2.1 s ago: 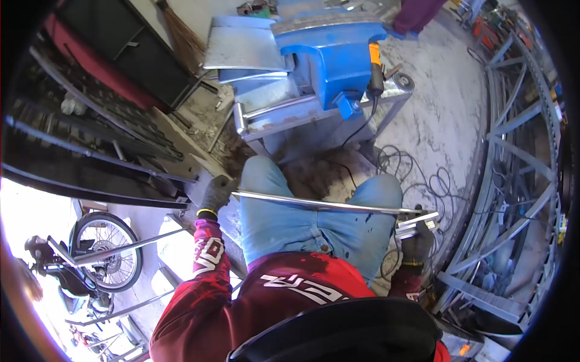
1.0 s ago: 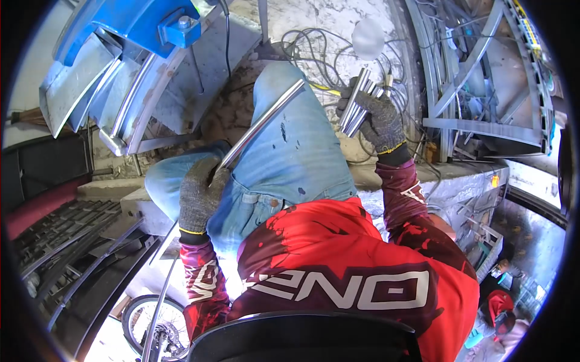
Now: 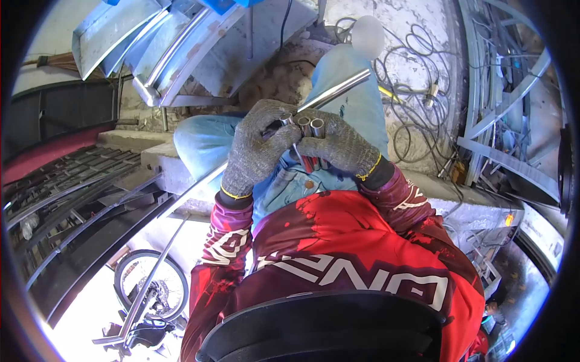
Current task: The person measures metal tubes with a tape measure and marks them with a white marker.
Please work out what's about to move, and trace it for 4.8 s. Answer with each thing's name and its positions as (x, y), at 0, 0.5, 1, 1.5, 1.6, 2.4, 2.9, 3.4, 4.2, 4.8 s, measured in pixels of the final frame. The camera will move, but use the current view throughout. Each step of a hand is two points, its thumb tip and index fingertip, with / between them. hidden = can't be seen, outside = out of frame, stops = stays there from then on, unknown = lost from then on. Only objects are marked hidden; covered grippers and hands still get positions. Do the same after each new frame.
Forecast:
short steel tube: (292, 134) (272, 126) (263, 117) (260, 129) (262, 132) (271, 143) (270, 143) (266, 141) (163, 40) (175, 26)
pair of short steel tubes: (313, 143) (318, 146) (322, 136) (320, 132) (319, 133) (315, 138) (316, 138) (316, 138) (322, 141) (329, 138)
left hand: (292, 131)/(291, 116) (254, 110)/(258, 109) (251, 106)/(251, 111) (261, 114)/(262, 120) (264, 117)/(263, 124) (279, 129)/(277, 129) (283, 130)/(275, 137) (274, 125)/(272, 131) (166, 39)/(166, 31) (181, 52)/(176, 44)
right hand: (300, 148)/(289, 136) (301, 149)/(289, 139) (310, 122)/(297, 116) (315, 113)/(301, 102) (314, 113)/(300, 103) (303, 126)/(290, 117) (302, 126)/(290, 118) (302, 127)/(290, 116) (311, 124)/(300, 111) (319, 116)/(310, 106)

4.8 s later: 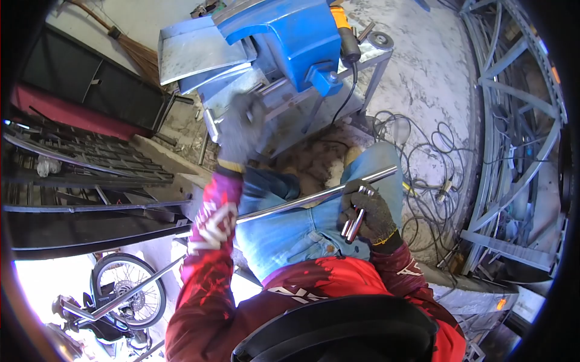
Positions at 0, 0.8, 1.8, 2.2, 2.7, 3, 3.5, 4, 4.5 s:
long steel tube: (290, 205) (290, 205) (290, 205) (290, 205) (275, 213) (294, 216) (307, 215) (310, 210) (304, 212)
pair of short steel tubes: (357, 214) (244, 100) (237, 91) stops
yellow measuring tape strip: (406, 186) (406, 186) (406, 186) (406, 186) (406, 186) (406, 186) (413, 155) (410, 154) (405, 151)
left hand: (266, 112)/(263, 103) (261, 113)/(245, 99) (247, 89)/(240, 81) (292, 157)/(285, 137) (327, 208)/(315, 192) (345, 192)/(327, 182) (350, 189)/(336, 179) (349, 185)/(337, 176) (337, 191)/(330, 177)
right hand: (355, 197)/(350, 188) (351, 184)/(358, 165) (354, 177)/(359, 175) (423, 174)/(427, 171) (386, 196)/(387, 194) (399, 182)/(401, 179) (391, 177)/(390, 175) (383, 176)/(383, 174) (371, 167)/(369, 166)

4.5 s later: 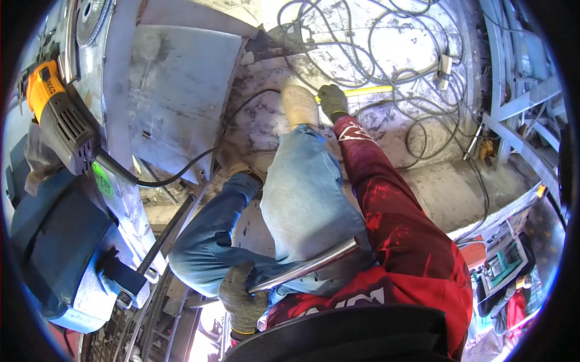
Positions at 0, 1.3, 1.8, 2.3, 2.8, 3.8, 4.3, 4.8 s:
long steel tube: (258, 288) (259, 285) (258, 286) (258, 284) (260, 282) (255, 338) (255, 338) (247, 339)
yellow measuring tape strip: (353, 91) (380, 92) (381, 92) (381, 91) (400, 94) (283, 351) outside outside
left hand: (267, 279)/(250, 265) (265, 276)/(252, 263) (265, 277)/(251, 264) (265, 277)/(249, 266) (265, 280)/(250, 270) (250, 328)/(228, 310) (242, 313)/(244, 308) (230, 307)/(232, 302)
right hand: (321, 94)/(319, 93) (345, 101)/(368, 87) (346, 103)/(365, 87) (341, 107)/(358, 89) (370, 97)/(378, 90) (422, 299)/(416, 298) (375, 339)/(365, 330) (346, 284)/(347, 274)

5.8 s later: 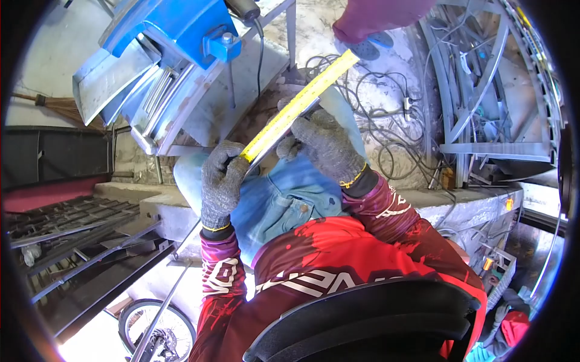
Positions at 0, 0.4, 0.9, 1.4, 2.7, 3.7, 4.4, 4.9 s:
long steel tube: (231, 186) (233, 186) (227, 189) (224, 213) (151, 229) (187, 195) (228, 169) (223, 174)
yellow measuring tape strip: (300, 104) (308, 98) (308, 98) (315, 104) (282, 88) (278, 105) (302, 93) (289, 92)
white marker: hidden hidden hidden hidden (61, 41) hidden (326, 95) (312, 93)
left hand: (243, 160)/(245, 154) (251, 155)/(251, 153) (261, 160)/(258, 154) (269, 160)/(269, 154) (256, 123)/(262, 110) (237, 153)/(240, 145) (253, 140)/(263, 137) (238, 142)/(237, 142)
right hand: (295, 121)/(283, 116) (277, 132)/(272, 127) (278, 132)/(275, 138) (292, 132)/(281, 131) outside outside (299, 105)/(294, 107) (283, 105)/(285, 109)

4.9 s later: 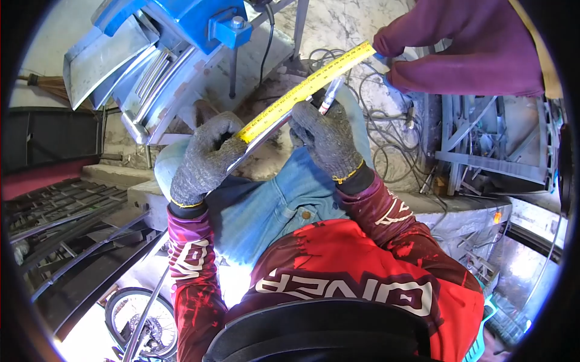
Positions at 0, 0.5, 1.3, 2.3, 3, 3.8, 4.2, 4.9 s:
long steel tube: (222, 175) (220, 177) (216, 177) (201, 185) (205, 186) stops
yellow measuring tape strip: (304, 91) (307, 93) (285, 100) (271, 109) (275, 110) stops
white marker: (331, 96) (339, 93) (322, 91) (302, 94) (311, 95) stops
left hand: (241, 141)/(240, 140) (224, 136)/(229, 111) (277, 114)/(267, 112) (264, 119)/(246, 115) (264, 121)/(247, 116) (268, 123)/(248, 117) (269, 121)/(247, 117) (273, 120)/(248, 119)
right hand: (295, 105)/(296, 108) (299, 99)/(299, 107) (286, 108)/(281, 103) (279, 106)/(269, 90) (287, 112)/(269, 92) (287, 118)/(269, 101) (283, 114)/(275, 118) (284, 118)/(273, 112)

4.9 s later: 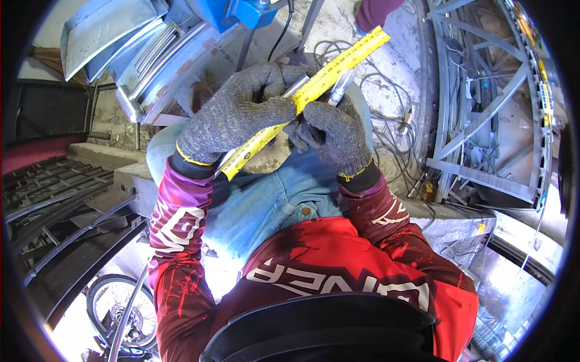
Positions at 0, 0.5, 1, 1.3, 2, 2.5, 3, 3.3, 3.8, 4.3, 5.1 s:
yellow measuring tape strip: (302, 99) (303, 98) (305, 98) (305, 97) (305, 98) (306, 98) (308, 97) (307, 98) (307, 99) (309, 98) (314, 106)
white marker: (337, 93) (339, 93) (340, 95) (340, 93) (340, 94) (340, 95) (341, 96) (341, 97) (342, 96) (370, 112) (368, 105)
left hand: (294, 110)/(267, 105) (298, 109)/(267, 104) (297, 110)/(275, 103) (296, 110)/(274, 105) (296, 110)/(274, 103) (298, 106)/(277, 105) (300, 108)/(284, 107) (299, 106)/(286, 108) (300, 106)/(285, 109) (298, 109)/(279, 108) (305, 114)/(286, 112)
right hand: (307, 109)/(293, 101) (310, 106)/(295, 107) (309, 106)/(296, 98) (309, 106)/(295, 97) (309, 105)/(293, 92) (308, 106)/(293, 92) (310, 105)/(293, 83) (310, 109)/(293, 83) (311, 108)/(294, 82) (363, 97)/(354, 85) (365, 92)/(355, 80)

